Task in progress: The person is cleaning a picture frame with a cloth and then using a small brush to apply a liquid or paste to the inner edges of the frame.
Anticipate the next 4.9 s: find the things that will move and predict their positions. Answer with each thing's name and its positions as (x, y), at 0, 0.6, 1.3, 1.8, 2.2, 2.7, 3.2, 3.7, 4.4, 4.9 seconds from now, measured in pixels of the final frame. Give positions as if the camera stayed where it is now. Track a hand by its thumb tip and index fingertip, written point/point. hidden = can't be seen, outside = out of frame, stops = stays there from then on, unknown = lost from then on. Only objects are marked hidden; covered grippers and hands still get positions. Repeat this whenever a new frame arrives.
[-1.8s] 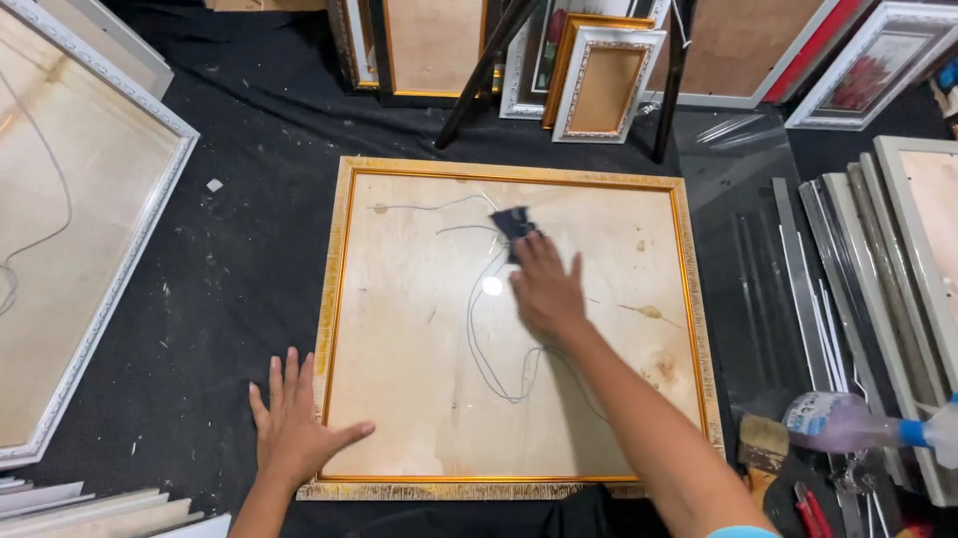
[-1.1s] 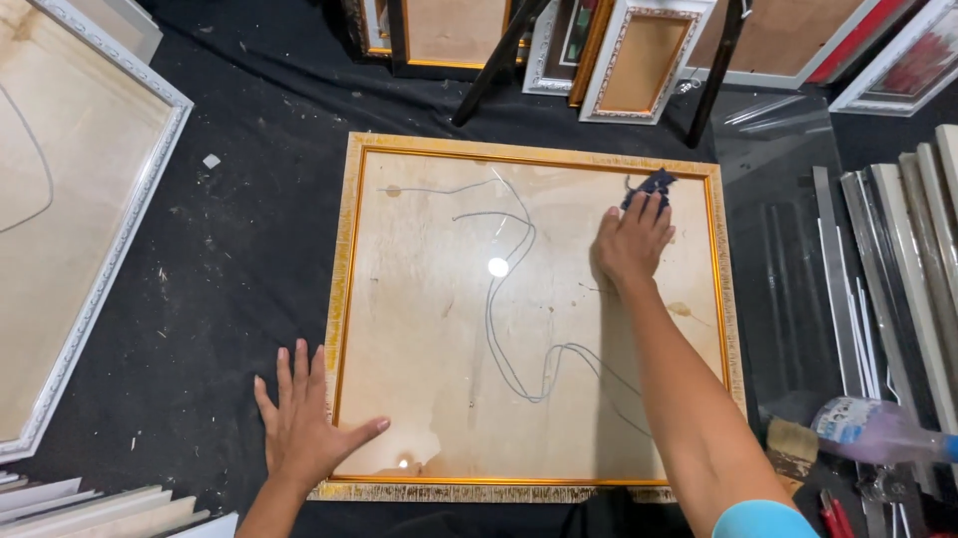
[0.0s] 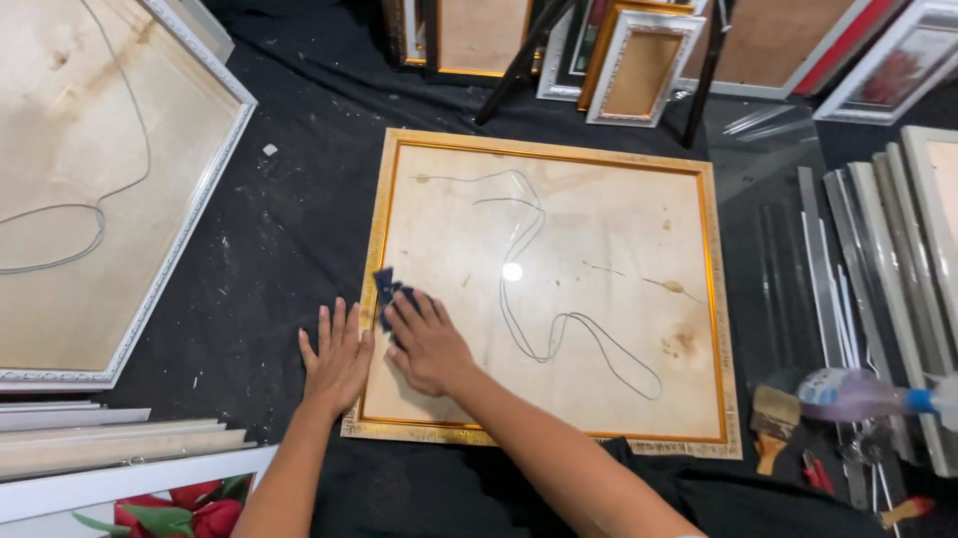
dark navy cloth: (394, 296) (596, 391) (599, 380) (461, 406) (572, 391) (671, 351) (672, 348) (672, 351) (548, 359) (547, 349)
left hand: (367, 328)/(354, 307) (407, 350)/(358, 326) (439, 370)/(359, 324) (443, 366)/(359, 323) (433, 362)/(363, 324) (436, 362)/(369, 323) (436, 364)/(367, 324) (422, 365)/(365, 328) stops
right hand: (389, 349)/(388, 309) (613, 450)/(600, 399) (548, 444)/(591, 386) (452, 483)/(451, 419) (578, 459)/(571, 402) (625, 383)/(658, 350) (620, 387)/(657, 345) (621, 387)/(655, 346) (522, 426)/(538, 367) (522, 415)/(538, 358)

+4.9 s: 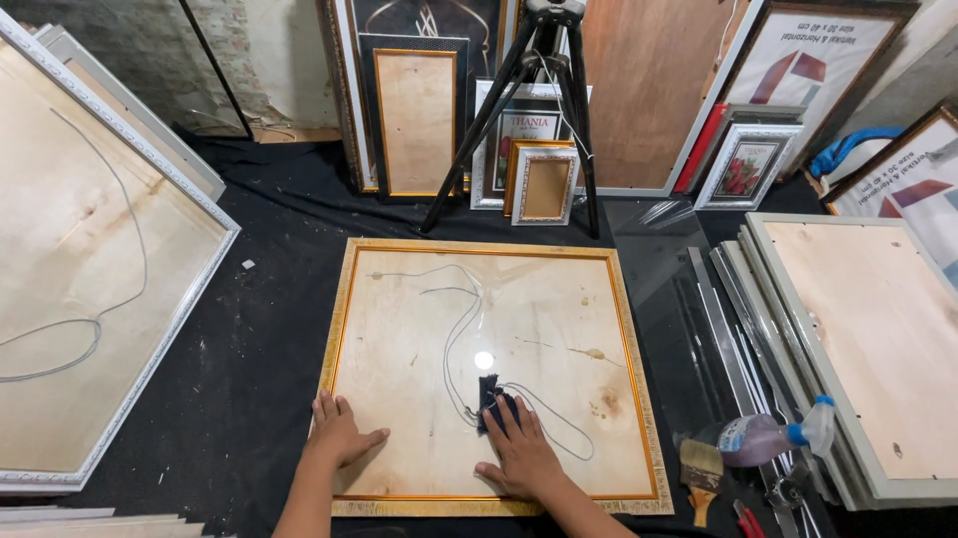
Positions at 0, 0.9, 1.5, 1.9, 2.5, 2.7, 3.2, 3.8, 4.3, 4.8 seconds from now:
dark navy cloth: (494, 400) (513, 383) (508, 382) (585, 358) (481, 393) (485, 394) (566, 365) (507, 373) (559, 367) (563, 367)
right hand: (475, 464)/(488, 410) (465, 424)/(506, 392) (462, 429)/(502, 389) (550, 393)/(581, 366) (446, 455)/(475, 403) (453, 457)/(477, 403) (538, 400)/(565, 373) (465, 419)/(497, 381) (539, 413)/(556, 376) (530, 423)/(558, 376)

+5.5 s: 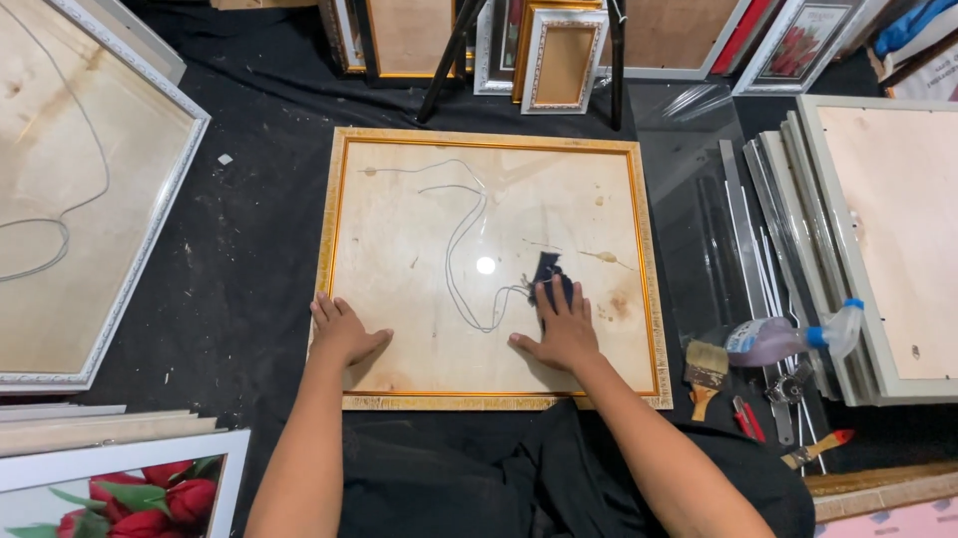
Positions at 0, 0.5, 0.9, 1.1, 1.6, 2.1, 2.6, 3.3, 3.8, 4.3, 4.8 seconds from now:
dark navy cloth: (549, 279) (594, 275) (561, 304) (613, 300) (457, 312) (572, 237) (468, 189) (457, 142) (450, 160) (622, 177) (441, 140)
right hand: (509, 333)/(539, 286) (549, 304)/(585, 278) (528, 343)/(553, 307) (571, 322)/(601, 301) (420, 391)/(454, 325) (534, 256)/(571, 240) (476, 234)/(480, 204) (429, 172)/(452, 152) (445, 195)/(455, 172) (596, 198)/(620, 188) (417, 173)/(434, 148)

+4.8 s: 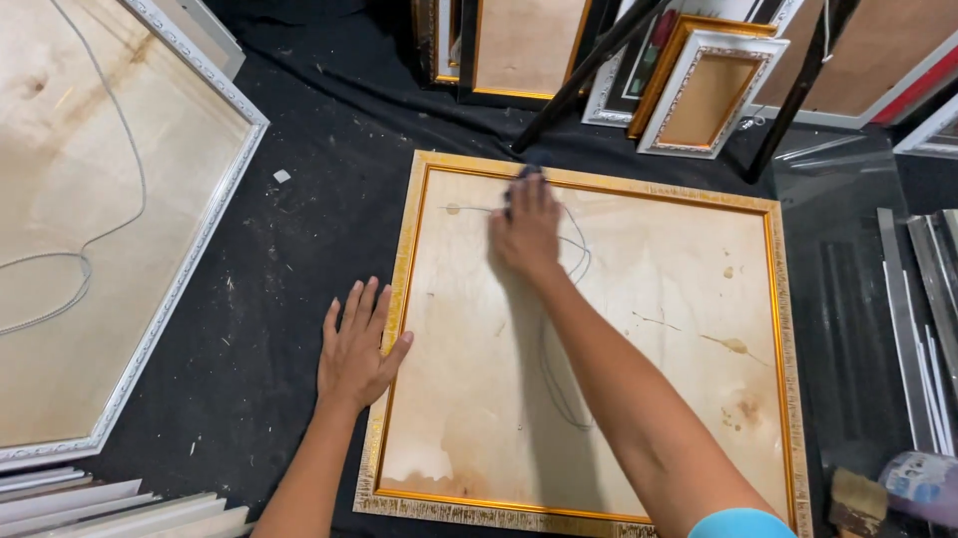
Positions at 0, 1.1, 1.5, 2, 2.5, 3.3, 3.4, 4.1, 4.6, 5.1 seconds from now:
dark navy cloth: (527, 181) (570, 263) (431, 401) (732, 439) (752, 264) (764, 365) (766, 401) (777, 496) (705, 510) (507, 488)
left hand: (409, 332)/(389, 290) (410, 322)/(384, 281) (401, 338)/(368, 299) (524, 411)/(473, 345) (537, 428)/(510, 347) (542, 421)/(521, 343) (544, 423)/(521, 346) outside (499, 454)/(476, 390) (377, 430)/(355, 383)
right hand: (494, 218)/(515, 188) (543, 311)/(556, 275) (440, 471)/(432, 413) (730, 508)/(727, 436) (729, 290)/(758, 261) (758, 405)/(756, 367) (768, 452)/(760, 409) (800, 526)/(791, 514) outside/(738, 524) (522, 521)/(555, 499)

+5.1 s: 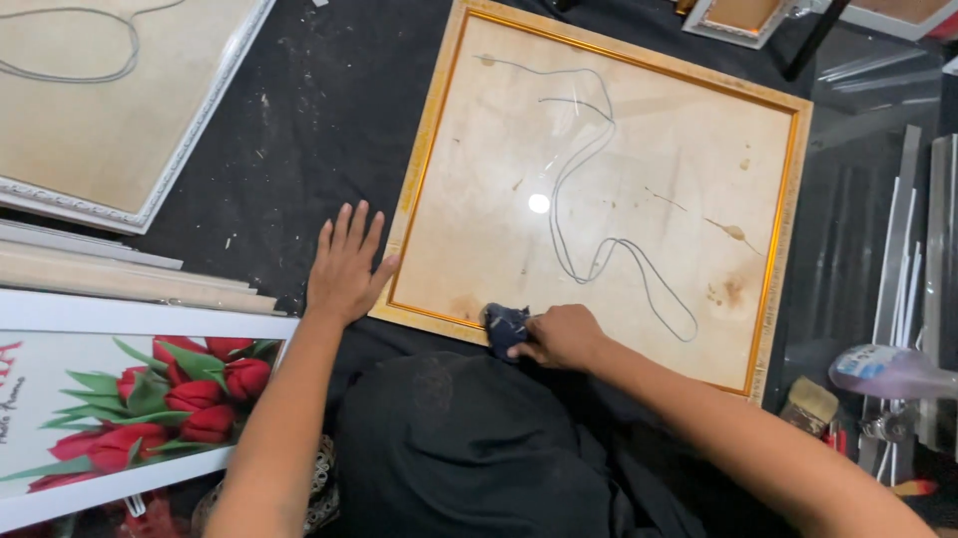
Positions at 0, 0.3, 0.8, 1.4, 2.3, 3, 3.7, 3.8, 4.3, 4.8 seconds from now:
dark navy cloth: (506, 329) (410, 301) (395, 266) (437, 46) outside (684, 40) (797, 165) (788, 201) (681, 331) (432, 288)
left hand: (396, 259)/(378, 216) (385, 251)/(384, 219) (375, 248)/(366, 207) (402, 263)/(388, 220) (401, 281)/(387, 236) (388, 291)/(375, 242) (395, 286)/(379, 241) (400, 281)/(383, 236) (404, 277)/(392, 235) (400, 274)/(384, 228)
right hand: (516, 354)/(547, 343) (414, 326)/(450, 317) (386, 318)/(374, 267) (412, 78)/(436, 35) (539, 55)/(557, 13) (654, 78)/(671, 50) (752, 197)/(773, 178) (743, 241)/(765, 219) (601, 345)/(636, 327) (435, 295)/(443, 261)

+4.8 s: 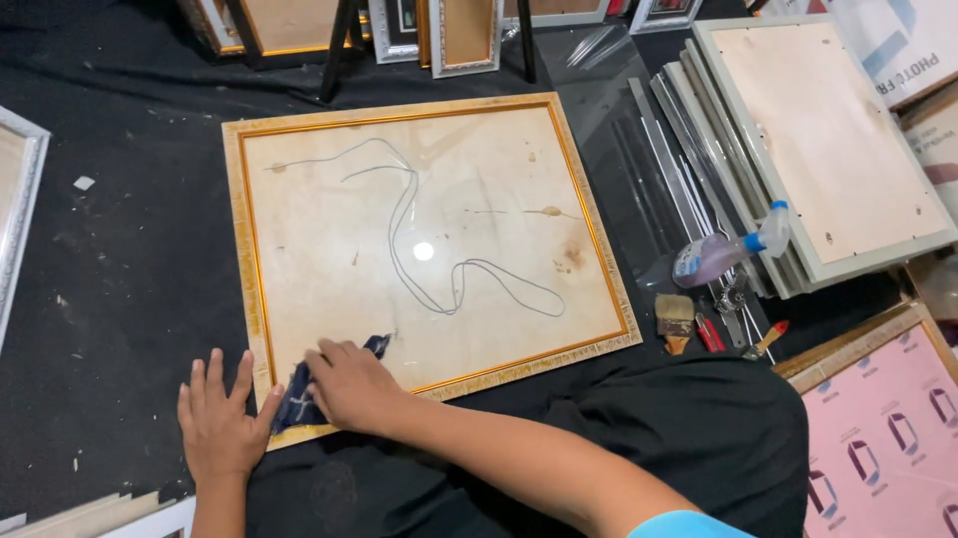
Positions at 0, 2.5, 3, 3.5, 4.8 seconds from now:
dark navy cloth: (311, 387) (556, 205) (414, 256) (445, 213) (425, 224)
right hand: (317, 392)/(312, 357) (552, 222)/(561, 199) (415, 298)/(408, 257) (451, 238)/(442, 211) (438, 255)/(427, 225)

